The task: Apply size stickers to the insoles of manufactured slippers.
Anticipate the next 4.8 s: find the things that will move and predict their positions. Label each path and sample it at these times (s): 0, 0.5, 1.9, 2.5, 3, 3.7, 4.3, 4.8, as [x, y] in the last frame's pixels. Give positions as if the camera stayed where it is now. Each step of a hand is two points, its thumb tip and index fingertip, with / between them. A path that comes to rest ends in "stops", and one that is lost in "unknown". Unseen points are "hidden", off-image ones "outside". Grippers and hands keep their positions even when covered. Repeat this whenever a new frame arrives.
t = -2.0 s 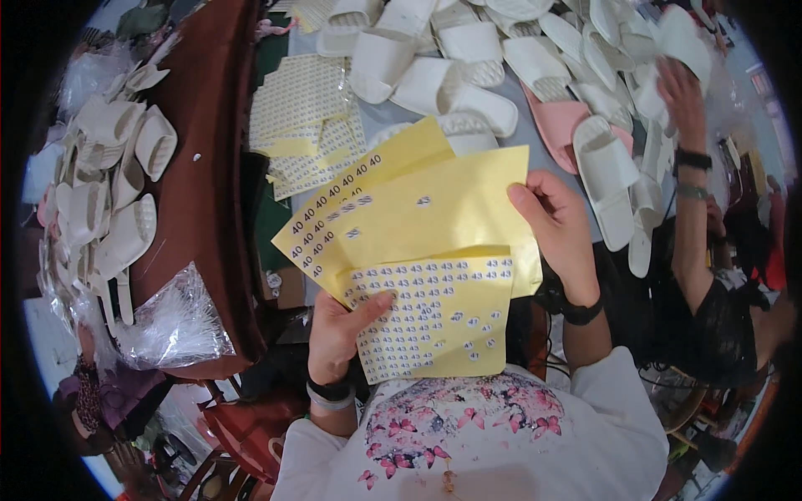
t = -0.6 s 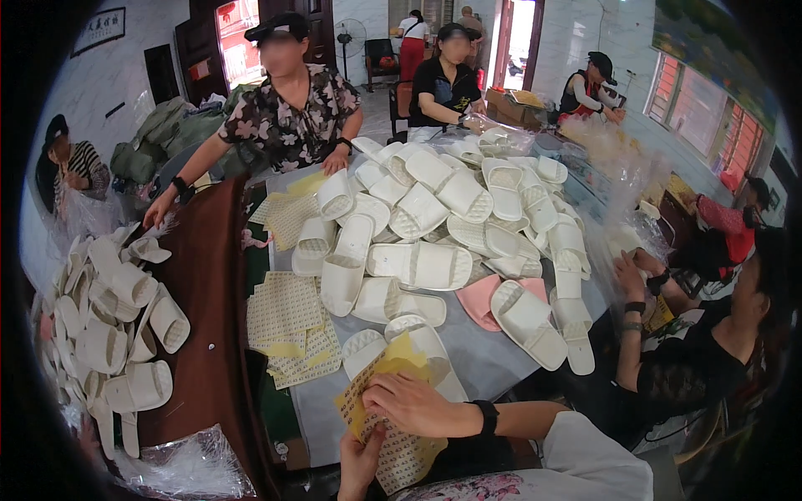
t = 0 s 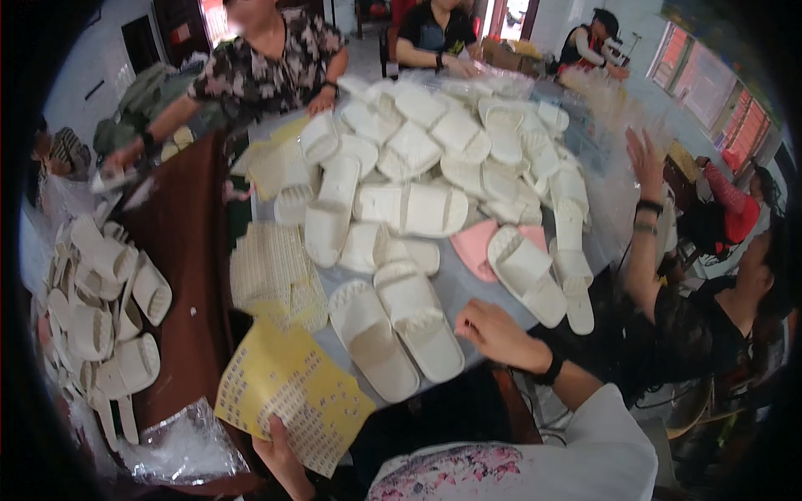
yellow size sticker sheets: [291, 395] [290, 394] [312, 384] [311, 383] [299, 387] [280, 386] [291, 375] [322, 380]
pair of white slippers: [396, 328] [396, 328] [396, 328] [396, 328] [396, 328] [395, 327] [461, 290] [516, 156]
left hand: [273, 417]/[269, 406] [277, 422]/[266, 405] [289, 412]/[287, 399] [286, 410]/[282, 396] [281, 416]/[271, 401] [261, 418]/[246, 405] [272, 410]/[262, 394] [297, 415]/[291, 400]
right hand: [463, 330]/[465, 324] [441, 349]/[442, 346] [433, 349]/[431, 342] [435, 353]/[431, 344] [440, 357]/[433, 351] [416, 369]/[410, 351] [428, 338]/[442, 323] [498, 163]/[504, 153]

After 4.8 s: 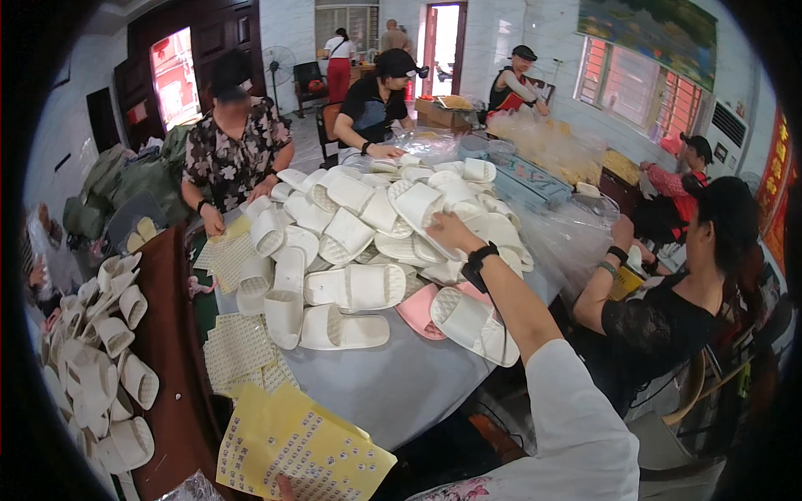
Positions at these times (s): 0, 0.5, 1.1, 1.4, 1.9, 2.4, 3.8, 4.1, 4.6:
yellow size sticker sheets: [301, 448] [302, 441] [286, 430] [279, 427] [276, 425] [274, 429] [280, 425] stops
left hand: [284, 480]/[277, 470] [297, 456]/[303, 448] [301, 450]/[314, 450] [310, 442]/[319, 441] [310, 429]/[320, 428] [296, 442]/[308, 439] [286, 412]/[303, 406] [303, 419]/[320, 413] [300, 412]/[319, 405]
right hand: [427, 233]/[432, 221] [425, 380]/[417, 369] [409, 419]/[406, 410] [406, 420]/[402, 412] [404, 422]/[400, 414] [406, 413]/[401, 408] [369, 467]/[369, 462] [364, 453]/[353, 448] [362, 452]/[352, 445]

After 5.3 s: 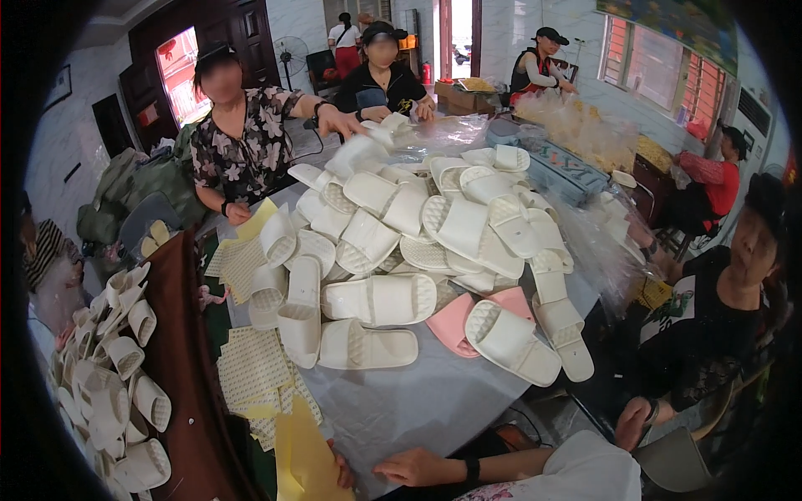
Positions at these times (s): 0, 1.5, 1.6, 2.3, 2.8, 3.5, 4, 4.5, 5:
yellow size sticker sheets: [305, 455] [347, 453] [347, 454] outside outside outside outside [325, 486] [382, 470]
pair of white slippers: [107, 391] [107, 391] [107, 391] [110, 418] [99, 345] [284, 450] [390, 432] [380, 423] [370, 397]
left hand: [331, 423]/[354, 412] [342, 458]/[356, 452] [344, 458]/[358, 453] [255, 459]/[271, 456] [258, 475]/[269, 468] [296, 500]/[304, 489] [294, 491]/[305, 463] [321, 472]/[319, 451] [359, 469]/[356, 459]
right hand: [388, 476]/[377, 469] [449, 444]/[469, 416] [440, 467]/[477, 451] [112, 392]/[119, 396] [118, 345]/[125, 353] [294, 339]/[301, 343] [416, 389]/[410, 376] [436, 427]/[426, 390] [430, 443]/[432, 438]

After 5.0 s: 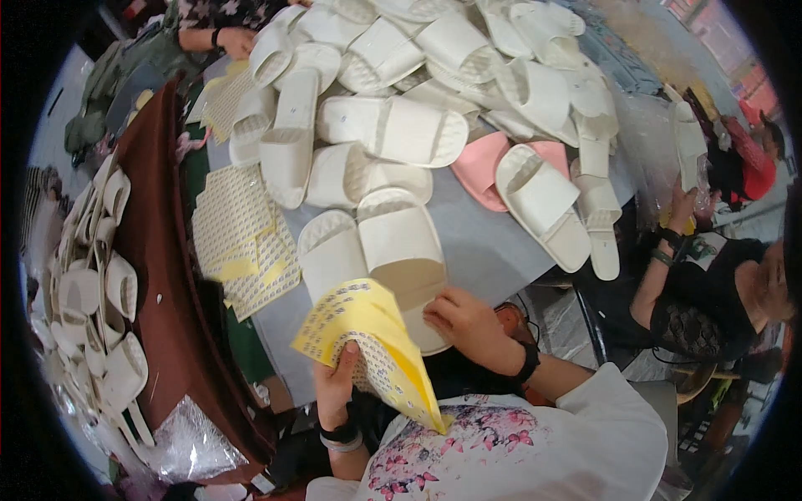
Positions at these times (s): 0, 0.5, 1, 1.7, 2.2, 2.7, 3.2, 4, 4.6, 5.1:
yellow size sticker sheets: [372, 347] [412, 331] [400, 332] [362, 319] [390, 309] [389, 316] [388, 318] [287, 351] [318, 341] [325, 339]
left hand: [344, 346]/[342, 331] [374, 331]/[374, 324] [358, 341]/[362, 336] [343, 339]/[343, 328] [372, 334]/[371, 327] [370, 334]/[370, 326] [369, 333]/[374, 328] [263, 382]/[261, 366] [285, 366]/[288, 359] [296, 363]/[295, 350]
right hand: [432, 317]/[436, 310] [434, 299]/[409, 298] [435, 303]/[410, 303] [469, 292]/[470, 291] [437, 314]/[441, 308] [428, 303]/[432, 295] [428, 309]/[432, 302] [440, 296]/[442, 290] [424, 322]/[422, 310] [422, 319]/[421, 311]

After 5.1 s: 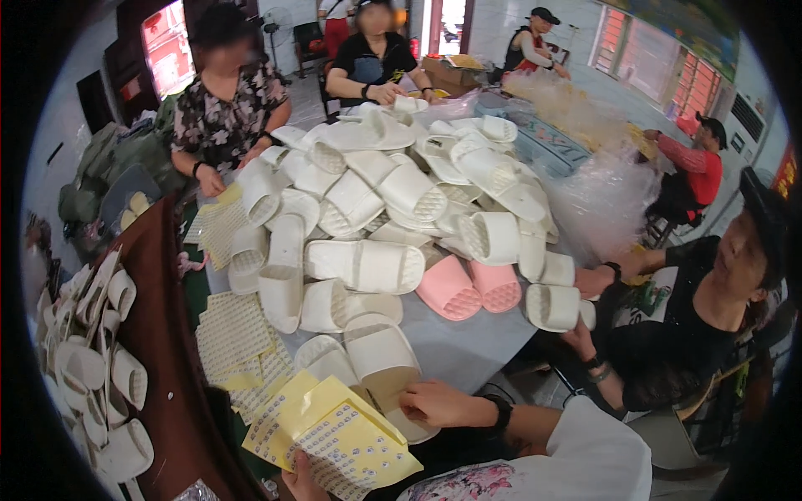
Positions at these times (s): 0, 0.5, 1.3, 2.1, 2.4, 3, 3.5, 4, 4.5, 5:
yellow size sticker sheets: [328, 438] [330, 434] [334, 420] [277, 426] [354, 368] [388, 393] [405, 437] [259, 410] [272, 426] [422, 388]
left hand: [304, 458]/[302, 448] [305, 454]/[306, 447] [310, 448]/[299, 432] [284, 411]/[307, 397] [382, 333]/[411, 336] [416, 345]/[416, 370] [424, 412]/[424, 433] [320, 384]/[301, 375] [329, 406]/[347, 413] [452, 356]/[457, 393]
right hand: [412, 415]/[410, 409] [413, 415]/[414, 407] [413, 415]/[416, 406] [403, 387]/[406, 385] [324, 290]/[323, 291] [329, 265]/[335, 274] [332, 261]/[330, 266] [376, 300]/[371, 314] [384, 426]/[386, 413] [404, 347]/[378, 330]

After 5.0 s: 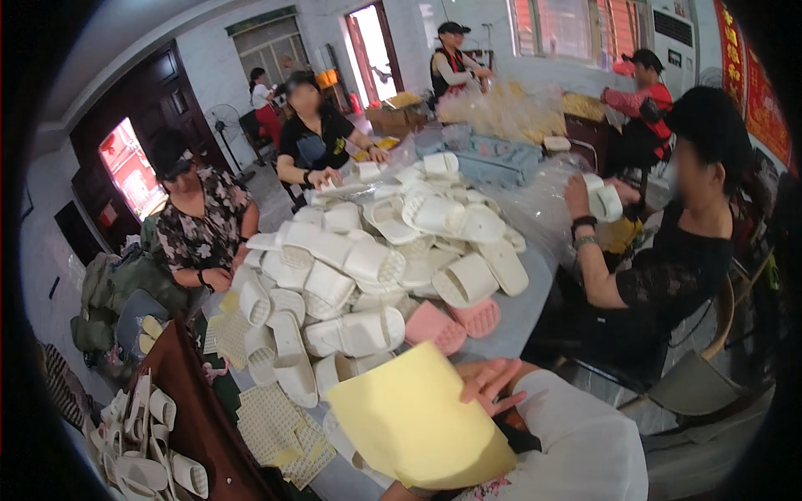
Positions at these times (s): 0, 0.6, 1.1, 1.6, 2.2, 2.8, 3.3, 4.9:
yellow size sticker sheets: [417, 420] [412, 424] hidden hidden [332, 489] [380, 449] stops
pair of white slippers: [348, 432] [348, 432] [389, 430] [400, 423] [404, 235] [392, 232] stops
left hand: [435, 388]/[449, 416] [450, 381]/[481, 392] unknown
right hand: [398, 390]/[375, 382] [478, 421]/[469, 429] [402, 458]/[382, 444] [405, 451]/[407, 436] [396, 222]/[400, 212] [432, 445]/[416, 426] stops

